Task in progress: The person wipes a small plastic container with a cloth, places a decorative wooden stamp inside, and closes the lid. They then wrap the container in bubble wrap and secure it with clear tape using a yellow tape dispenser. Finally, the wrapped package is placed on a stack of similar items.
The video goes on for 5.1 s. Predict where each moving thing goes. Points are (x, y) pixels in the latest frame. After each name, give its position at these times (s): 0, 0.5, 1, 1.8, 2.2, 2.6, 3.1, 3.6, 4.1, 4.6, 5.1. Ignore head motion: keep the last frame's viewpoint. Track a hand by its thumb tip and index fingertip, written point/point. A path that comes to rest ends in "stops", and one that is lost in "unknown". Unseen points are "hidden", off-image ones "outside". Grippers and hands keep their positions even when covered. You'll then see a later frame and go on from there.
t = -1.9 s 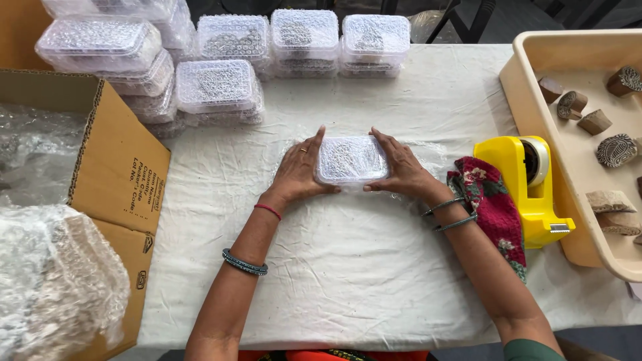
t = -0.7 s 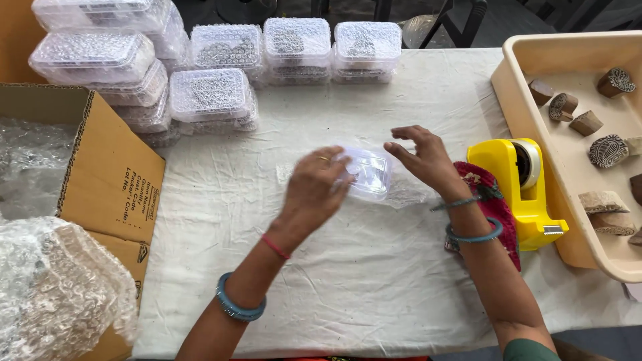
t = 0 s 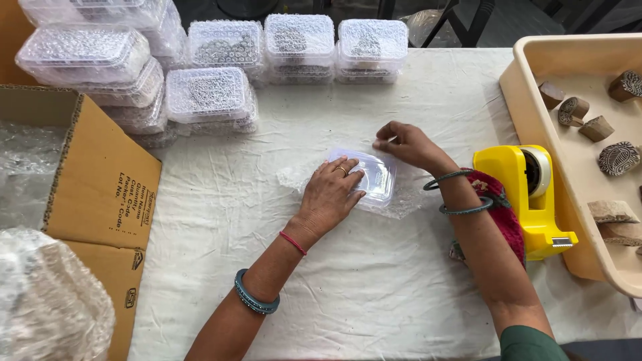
bubble wrap sheet: (361, 183) (352, 172) (355, 171) (356, 172) (353, 173) (353, 177) (354, 174) (356, 184) (357, 186) (359, 182) (355, 191)
left hand: (364, 194)/(360, 173) (363, 194)/(359, 174) (363, 193)/(360, 173) (362, 195)/(359, 175) (362, 193)/(360, 174) (362, 195)/(359, 175) (360, 202)/(362, 174) (360, 203)/(359, 153) (360, 204)/(369, 159) (370, 201)/(366, 165) (373, 184)/(365, 170)
right hand: (376, 142)/(378, 141) (390, 132)/(389, 132) (393, 163)/(378, 146) (401, 141)/(398, 135) (379, 156)/(377, 152) (381, 142)/(383, 140) (376, 139)/(380, 132) (375, 174)/(370, 166) (373, 196)/(374, 173) (366, 230)/(364, 210) (376, 203)/(378, 189)

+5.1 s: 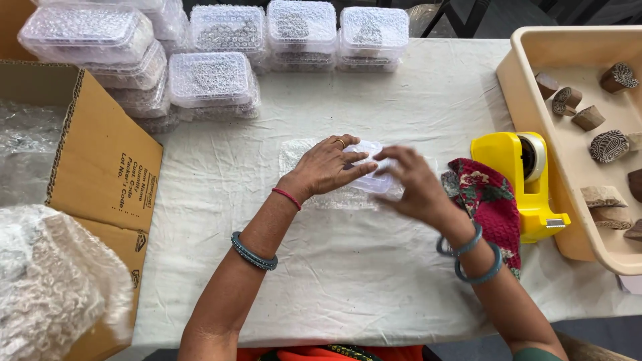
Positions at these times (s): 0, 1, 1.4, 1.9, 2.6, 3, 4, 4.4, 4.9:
bubble wrap sheet: (356, 176) (362, 168) (364, 168) (366, 168) (353, 167) (345, 165) (352, 166) stops
left hand: (374, 170)/(365, 158) (362, 187)/(369, 156) (363, 181)/(366, 161) (364, 183)/(367, 163) (360, 182)/(364, 162) stops
right hand: (376, 188)/(378, 175) (375, 181)/(381, 179) (391, 167)/(401, 159) (410, 180)/(422, 145) (379, 149)/(378, 150) (373, 153)/(360, 143) (392, 152)/(394, 149) (374, 158)/(376, 155) (401, 168)/(401, 159)

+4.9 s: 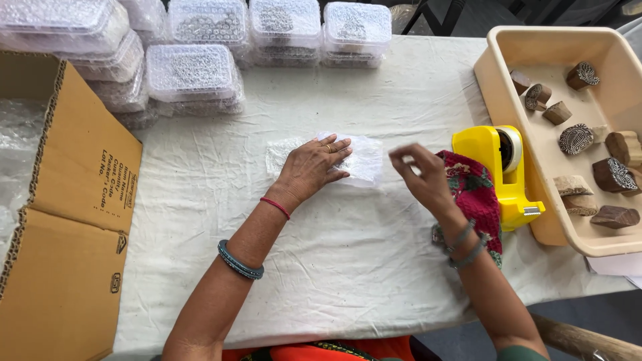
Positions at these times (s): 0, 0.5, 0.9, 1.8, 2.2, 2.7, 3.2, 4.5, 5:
bubble wrap sheet: (338, 159) (341, 159) (341, 161) (339, 159) (340, 160) (340, 159) (333, 157) (323, 152) (327, 155)
left hand: (348, 175)/(348, 151) (350, 177)/(350, 153) (350, 177)/(350, 151) (351, 175)/(350, 151) (353, 169)/(348, 154) (348, 168)/(348, 155) (335, 161)/(339, 152) (322, 183)/(315, 156) (307, 147)/(300, 123)
right hand: (389, 159)/(389, 150) (383, 182)/(388, 181) (377, 188)/(376, 175) (375, 184)/(372, 175) (359, 200)/(363, 176) (391, 156)/(389, 136) (350, 167)/(341, 142) (340, 174)/(331, 152) (338, 179)/(325, 162)

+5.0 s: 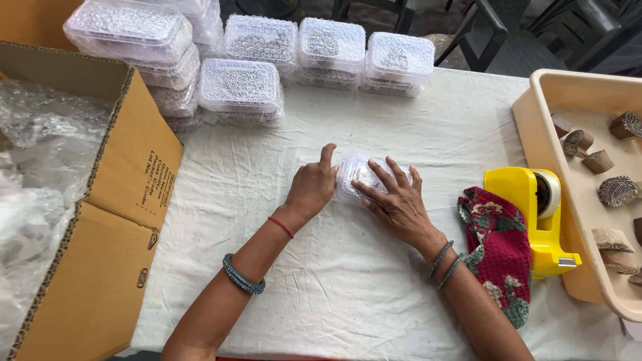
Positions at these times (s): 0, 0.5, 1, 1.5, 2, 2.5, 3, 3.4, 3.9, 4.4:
bubble wrap sheet: (355, 178) (355, 180) (352, 183) (348, 179) (347, 181) (341, 184) (355, 180) (359, 181) stops
left hand: (336, 169)/(332, 145) (332, 171)/(334, 168) (331, 188)/(336, 176) (323, 206)/(332, 191) (331, 194)/(332, 178) (312, 176)/(285, 169) (325, 164)/(316, 160) (341, 171)/(344, 164) (351, 163)/(346, 155) (347, 185)/(351, 167)
right hand: (363, 203)/(353, 185) (360, 207)/(350, 187) (361, 205)/(353, 169) (346, 209)/(339, 171) (346, 209)/(340, 170) (347, 210)/(340, 171) (343, 204)/(341, 166) (344, 190)/(352, 153) (350, 192)/(353, 168) (359, 183)/(360, 181)

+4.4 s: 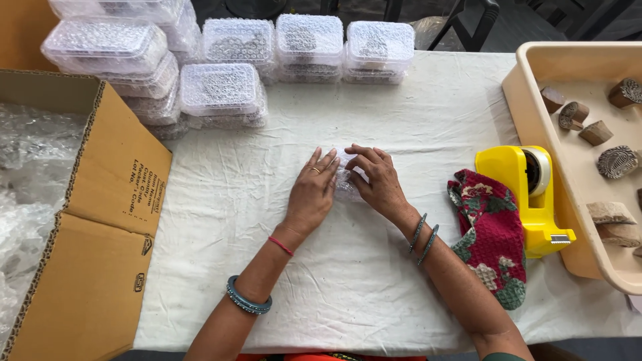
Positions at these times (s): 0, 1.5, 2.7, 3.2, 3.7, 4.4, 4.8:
left hand: (336, 177)/(339, 159) (345, 173)/(345, 154) (346, 173)/(347, 154) (354, 185)/(348, 154) (353, 182)/(346, 156) (347, 179)/(350, 167) (352, 184)/(357, 170)
right hand: (347, 175)/(348, 172) (356, 168)/(357, 167) (365, 190)/(366, 188) (364, 183)/(367, 181) (363, 184)/(360, 161) (363, 186)/(356, 175) (363, 184)/(363, 173)

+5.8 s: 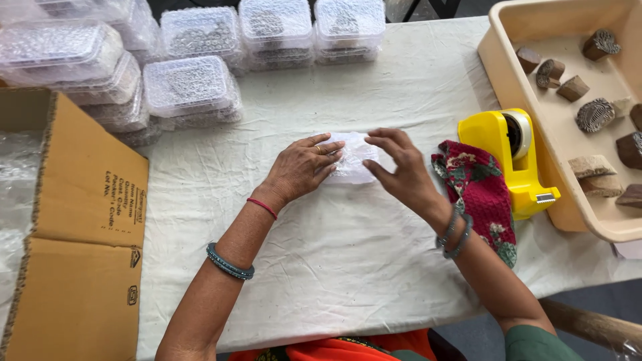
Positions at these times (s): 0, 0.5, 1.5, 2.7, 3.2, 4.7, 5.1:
strip of clear tape: hidden hidden (548, 176) (443, 192) (356, 169) (344, 154) (348, 154)
right hand: (365, 166)/(367, 142) (564, 185)/(564, 181) (566, 196)/(567, 203) (443, 198)/(442, 200) (358, 184)/(365, 179) (345, 153)/(352, 132) (464, 143)/(477, 139)

